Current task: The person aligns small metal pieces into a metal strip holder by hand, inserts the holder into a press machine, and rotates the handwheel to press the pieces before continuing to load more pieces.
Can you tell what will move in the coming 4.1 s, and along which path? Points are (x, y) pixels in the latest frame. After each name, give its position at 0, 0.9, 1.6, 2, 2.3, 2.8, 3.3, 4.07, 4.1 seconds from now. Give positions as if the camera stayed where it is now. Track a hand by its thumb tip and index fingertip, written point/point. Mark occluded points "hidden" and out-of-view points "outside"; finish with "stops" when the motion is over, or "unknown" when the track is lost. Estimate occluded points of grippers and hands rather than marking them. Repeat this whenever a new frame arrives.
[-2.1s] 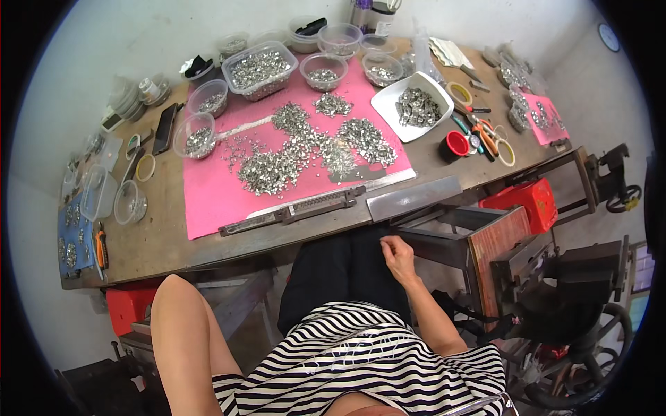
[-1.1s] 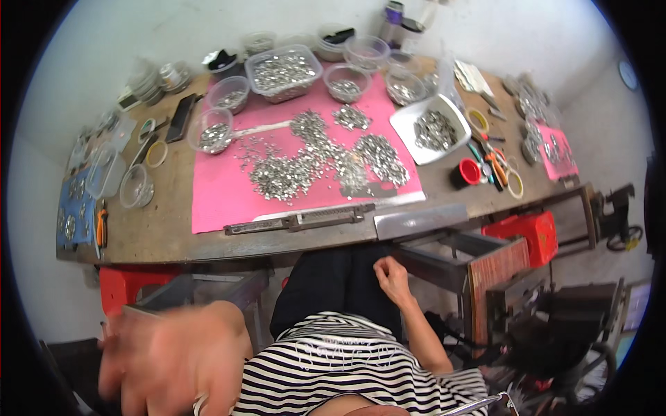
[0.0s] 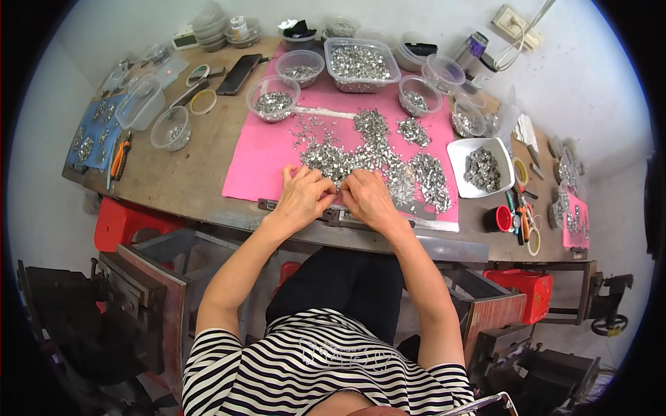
left hand: (332, 196)/(331, 192) (334, 194)/(331, 186) (361, 178)/(360, 140) (364, 215)/(365, 191) (357, 190)/(358, 185) (365, 193)/(366, 188) (364, 193)/(364, 189) (360, 196)/(362, 190) (362, 191)/(364, 186)
right hand: (345, 190)/(347, 188) (353, 190)/(355, 189) (376, 176)/(371, 156) (383, 209)/(373, 193) (391, 198)/(387, 191) (378, 197)/(379, 193) (377, 201)/(378, 197) (377, 200)/(376, 195) (379, 194)/(377, 189)

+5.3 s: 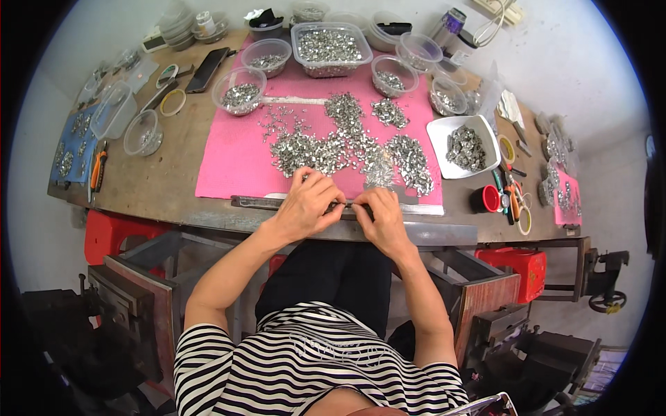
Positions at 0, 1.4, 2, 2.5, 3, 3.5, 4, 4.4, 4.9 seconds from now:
left hand: (338, 205)/(337, 199) (343, 169)/(344, 161) (344, 175)/(344, 171) (344, 175)/(343, 170) (352, 206)/(351, 202) (334, 176)/(334, 172) (336, 174)/(335, 170) (350, 194)/(349, 190) (350, 203)/(351, 198)
right hand: (356, 205)/(359, 201) (360, 179)/(362, 176) (361, 189)/(363, 187) (358, 201)/(359, 198) (358, 169)/(363, 169) (363, 187)/(365, 184) (360, 206)/(362, 202) (361, 168)/(367, 168) (365, 171)/(369, 170)

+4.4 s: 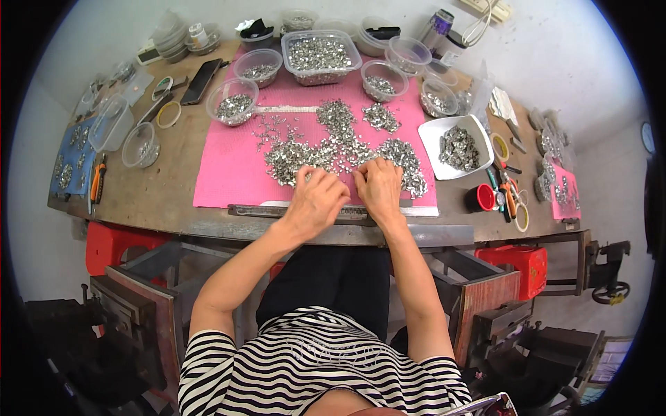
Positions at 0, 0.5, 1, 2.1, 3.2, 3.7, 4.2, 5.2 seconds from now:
long metal strip holder: (281, 213) (281, 213) (281, 213) (281, 213) (307, 214) (307, 214) (306, 215) (349, 221)
left hand: (344, 199)/(343, 195) (345, 208)/(346, 203) (334, 214)/(335, 208) (353, 213)/(352, 206) (253, 220)/(245, 202) (254, 219)/(246, 202) unknown
right hand: (355, 173)/(361, 173) (359, 176)/(363, 175) (356, 170)/(358, 168) (368, 210)/(368, 206) (362, 207)/(362, 203) (363, 207)/(361, 203) (365, 208)/(362, 204) (379, 225)/(380, 218)

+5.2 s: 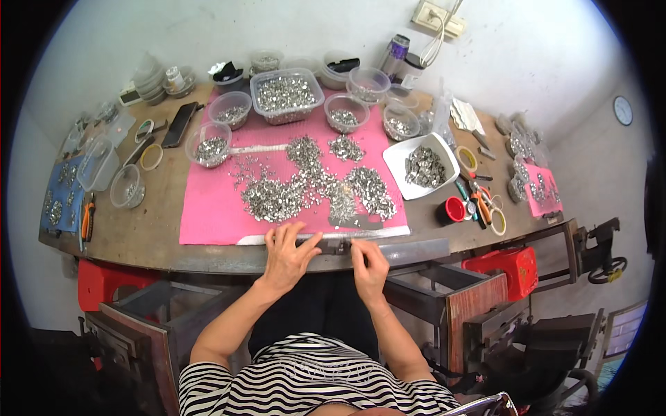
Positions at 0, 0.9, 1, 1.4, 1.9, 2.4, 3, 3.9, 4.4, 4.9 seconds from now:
long metal strip holder: (325, 246) (306, 243) (306, 243) (306, 243) (306, 243) (306, 243) (306, 243) (306, 243) (306, 243) (322, 244)
left hand: (316, 252)/(318, 235) (292, 203)/(292, 196) (283, 173)/(283, 170) (290, 159)/(289, 157) (293, 162)/(291, 159) (291, 157)/(288, 157) (314, 217)/(314, 213) (312, 223)/(312, 220) (324, 242)/(323, 238) (324, 247)/(325, 241)
right hand: (354, 248)/(354, 242) (369, 147)/(372, 148) (368, 146)/(371, 148) (367, 149)/(369, 148) (370, 226)/(372, 226) (366, 229)/(368, 226) (337, 241)/(336, 237) (326, 151)/(330, 150) (344, 193)/(347, 193) (361, 231)/(362, 228)

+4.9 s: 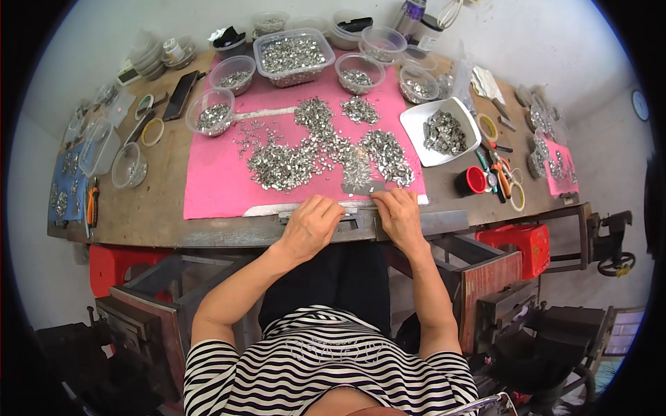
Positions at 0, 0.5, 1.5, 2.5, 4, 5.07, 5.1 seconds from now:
long metal strip holder: (335, 216) (329, 216) (319, 217) (318, 215) (305, 210) (313, 217) (314, 217)
left hand: (337, 217)/(338, 212) (326, 225)/(325, 203) (330, 224)/(330, 204) (330, 224)/(331, 204) (182, 365)/(216, 363) (298, 225)/(291, 210) (299, 225)/(294, 211)
right hand: (376, 201)/(377, 197) (372, 203)/(373, 198) (347, 215)/(348, 210) (353, 218)/(347, 211) (328, 391)/(332, 379) (342, 114)/(343, 111) (340, 115)/(342, 112)

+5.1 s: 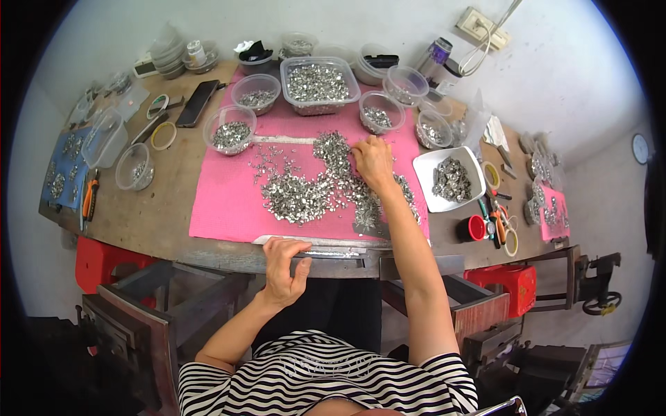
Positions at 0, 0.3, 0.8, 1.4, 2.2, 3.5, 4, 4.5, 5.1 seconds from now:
left hand: (308, 258)/(305, 245) (308, 253)/(306, 242) (328, 260)/(323, 240) (329, 257)/(324, 240) (331, 259)/(326, 240) (265, 173)/(270, 161) (260, 167)/(263, 163) (312, 223)/(317, 220) (307, 232)/(306, 227)
right hand: (354, 150)/(356, 147) (356, 151)/(360, 150) (400, 235)/(402, 233) (394, 237)/(396, 233) (347, 252)/(349, 247) (302, 166)/(303, 163) (312, 171)/(315, 168) (307, 166)/(310, 166) (332, 226)/(335, 222)

